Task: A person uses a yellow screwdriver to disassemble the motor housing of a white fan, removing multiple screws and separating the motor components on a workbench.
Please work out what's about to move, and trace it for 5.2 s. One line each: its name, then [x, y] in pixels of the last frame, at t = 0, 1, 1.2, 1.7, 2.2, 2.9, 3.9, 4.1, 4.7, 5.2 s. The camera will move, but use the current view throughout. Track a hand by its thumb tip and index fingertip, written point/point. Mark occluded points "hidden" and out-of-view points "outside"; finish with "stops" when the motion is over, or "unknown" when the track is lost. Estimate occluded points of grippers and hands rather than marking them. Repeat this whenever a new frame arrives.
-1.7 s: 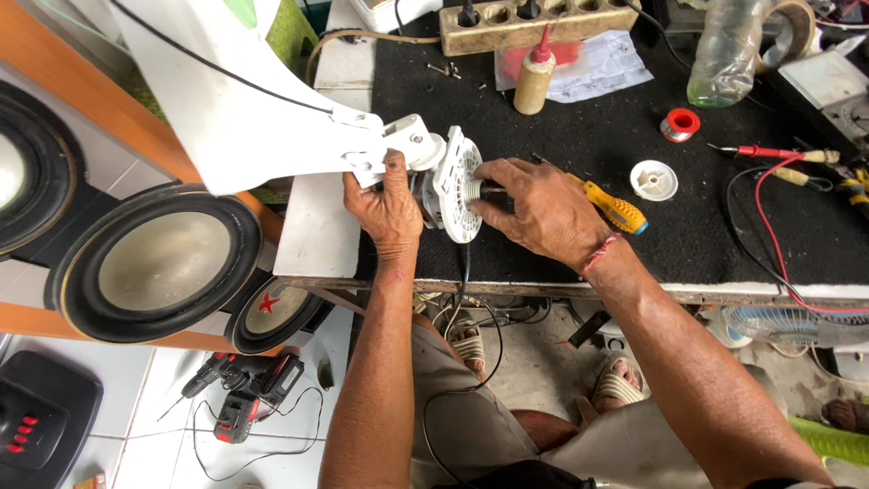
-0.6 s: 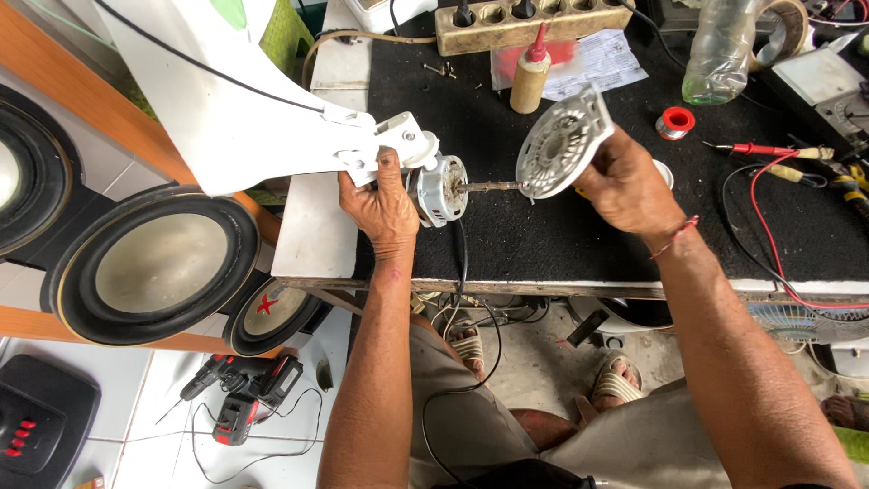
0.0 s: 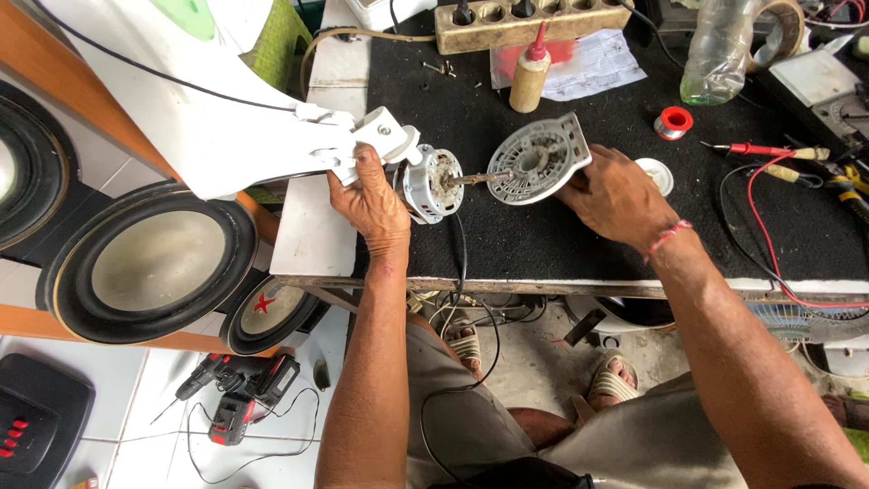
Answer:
white and green fan body: [217, 95] [251, 108] [249, 112] [226, 91] [227, 100] [262, 83] [214, 53] [156, 0] outside outside
metal fan motor with shaft: [432, 183] [442, 185] [444, 185] [435, 183] [427, 193] [428, 183] [424, 187] [421, 208] [445, 216] [453, 208]
round white vented motor cover: [536, 160] [542, 178] stops
yellow screwdriver: hidden [604, 158] [569, 172] [592, 178] [606, 189] stops
small white plastic cap: [656, 175] [669, 183] stops
left hand: [371, 144]/[351, 133] [414, 155]/[366, 143] [418, 153]/[367, 139] [401, 144]/[364, 131] [414, 159]/[369, 127] [412, 231]/[400, 197] [395, 147]/[419, 121] [404, 154]/[428, 123] [369, 211]/[381, 223] [370, 205]/[381, 183]
right hand: [550, 183]/[564, 180] [614, 185]/[622, 162] [580, 199]/[590, 174] [595, 202]/[603, 177] [402, 228]/[433, 132] [399, 223]/[440, 149] [408, 227]/[450, 165] [408, 246]/[452, 157] [422, 262]/[441, 222] [439, 253]/[460, 200]

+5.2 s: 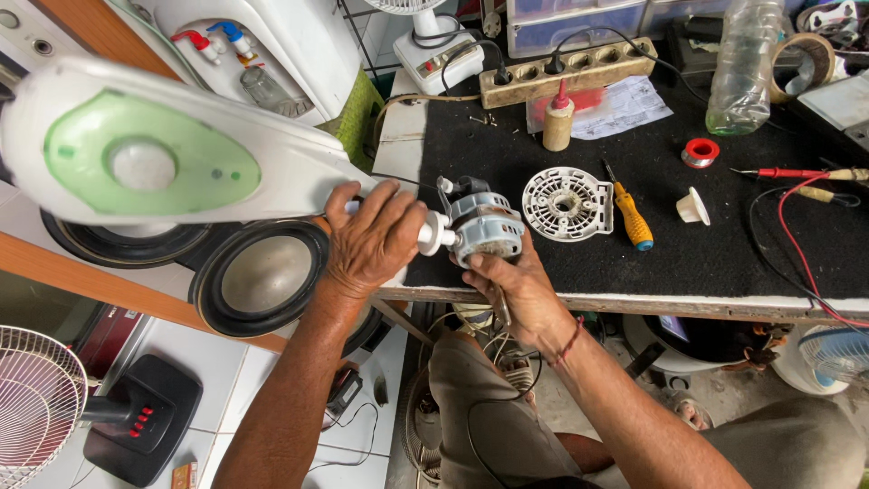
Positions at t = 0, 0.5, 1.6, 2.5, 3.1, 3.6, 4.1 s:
white and green fan body: [204, 160] [240, 189] [372, 40] [550, 47] [578, 59] [575, 54] [565, 47]
metal fan motor with shaft: [485, 227] [485, 237] [452, 234] [489, 237] stops
yellow screwdriver: [629, 212] [629, 212] [628, 212] [628, 158] [567, 162] [568, 177] [570, 184]
left hand: [417, 222]/[424, 205] [416, 259]/[360, 247] [442, 191]/[392, 153] [481, 210]/[456, 159] stops
right hand: [472, 262]/[492, 221] [470, 268]/[493, 235] [625, 242]/[638, 206] [640, 150]/[669, 125] [568, 141]/[585, 121] [578, 164]/[587, 145] [574, 184]/[587, 159]

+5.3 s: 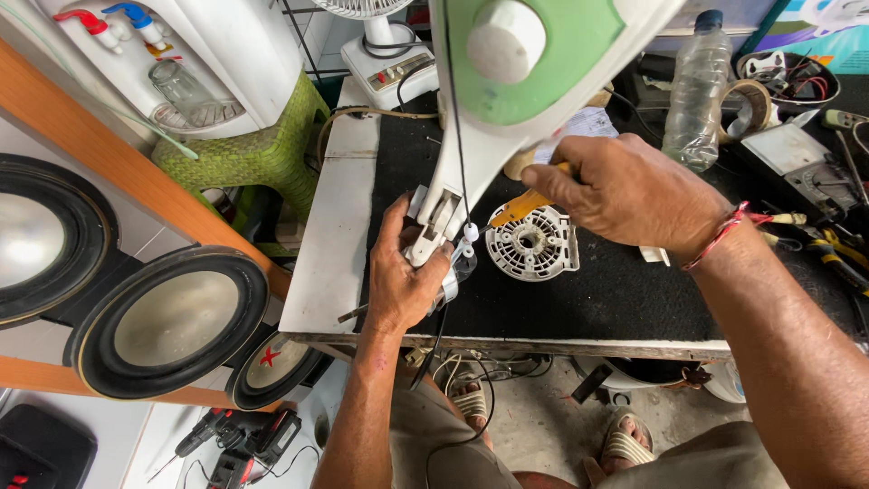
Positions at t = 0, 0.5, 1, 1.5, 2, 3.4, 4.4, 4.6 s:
white and green fan body: [502, 84] [458, 82] [468, 78] [492, 78] [486, 70] [470, 71] [479, 71] [497, 69]
yellow screwdriver: [527, 204] [489, 185] [509, 168] [499, 172] [502, 177] [490, 162] [499, 167] [508, 174]
right hand: [526, 172]/[560, 196] [498, 132]/[507, 135] [538, 130]/[503, 153] [547, 130]/[524, 125] [533, 120]/[537, 121] [482, 157]/[508, 119] [513, 146]/[522, 116] [511, 147]/[540, 120]

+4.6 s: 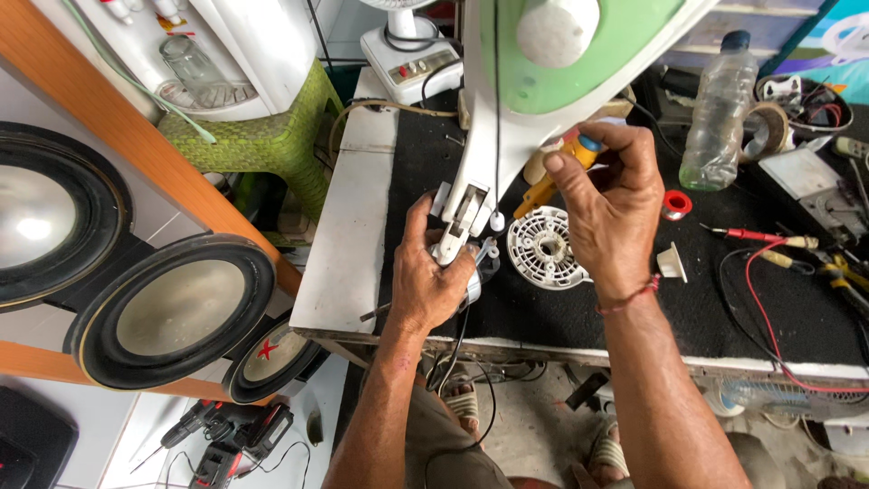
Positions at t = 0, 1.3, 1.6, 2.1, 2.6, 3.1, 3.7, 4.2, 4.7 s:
white and green fan body: [543, 75] [547, 81] [566, 80] [575, 82] [583, 85] [580, 82] [537, 74] [528, 73] [516, 73]
yellow screwdriver: [550, 183] [569, 184] [577, 194] [585, 205] [601, 211] [576, 183] [587, 205] [519, 227] [579, 207]
right hand: [558, 156]/[589, 130] [562, 166]/[603, 132] [588, 170]/[605, 137] [581, 180]/[607, 148] [581, 189]/[626, 148] [512, 216]/[545, 187] [554, 230]/[549, 210] [491, 244]/[502, 232] [546, 227]/[555, 212]

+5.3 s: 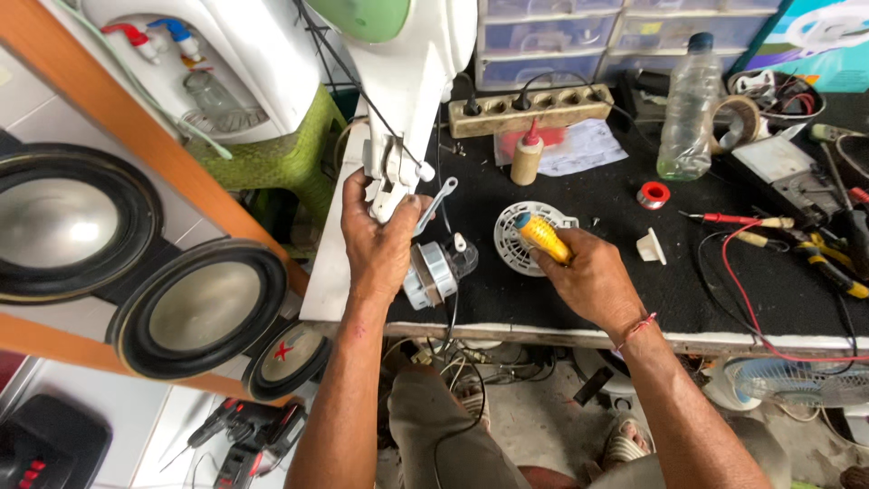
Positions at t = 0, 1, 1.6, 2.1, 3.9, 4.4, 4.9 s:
white and green fan body: [401, 61] [323, 52] [386, 80] [498, 70] [375, 480] outside outside
yellow screwdriver: [543, 239] [558, 276] [569, 283] stops
left hand: [415, 198]/[388, 167] [345, 158]/[340, 146] [410, 168]/[398, 158] [471, 207]/[458, 181] unknown
right hand: [541, 257]/[547, 241] [565, 291]/[580, 268] [466, 268]/[464, 231] [464, 245]/[455, 230] outside [551, 460]/[544, 452] [582, 439]/[581, 426]

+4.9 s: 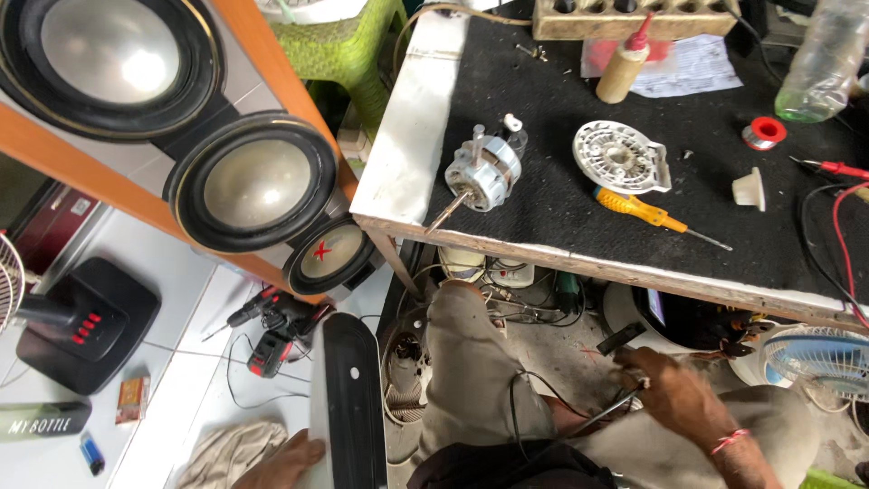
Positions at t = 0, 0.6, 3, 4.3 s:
white and green fan body: [346, 401] [386, 438] hidden hidden
round white vented motor cover: [621, 158] [621, 158] [613, 144] [586, 320]
left hand: [329, 440]/[338, 435] [362, 424]/[386, 443] [405, 386]/[402, 374] [552, 338]/[556, 331]
right hand: [613, 374]/[613, 364] [505, 391]/[511, 342] [646, 176]/[645, 162] [651, 341]/[638, 353]

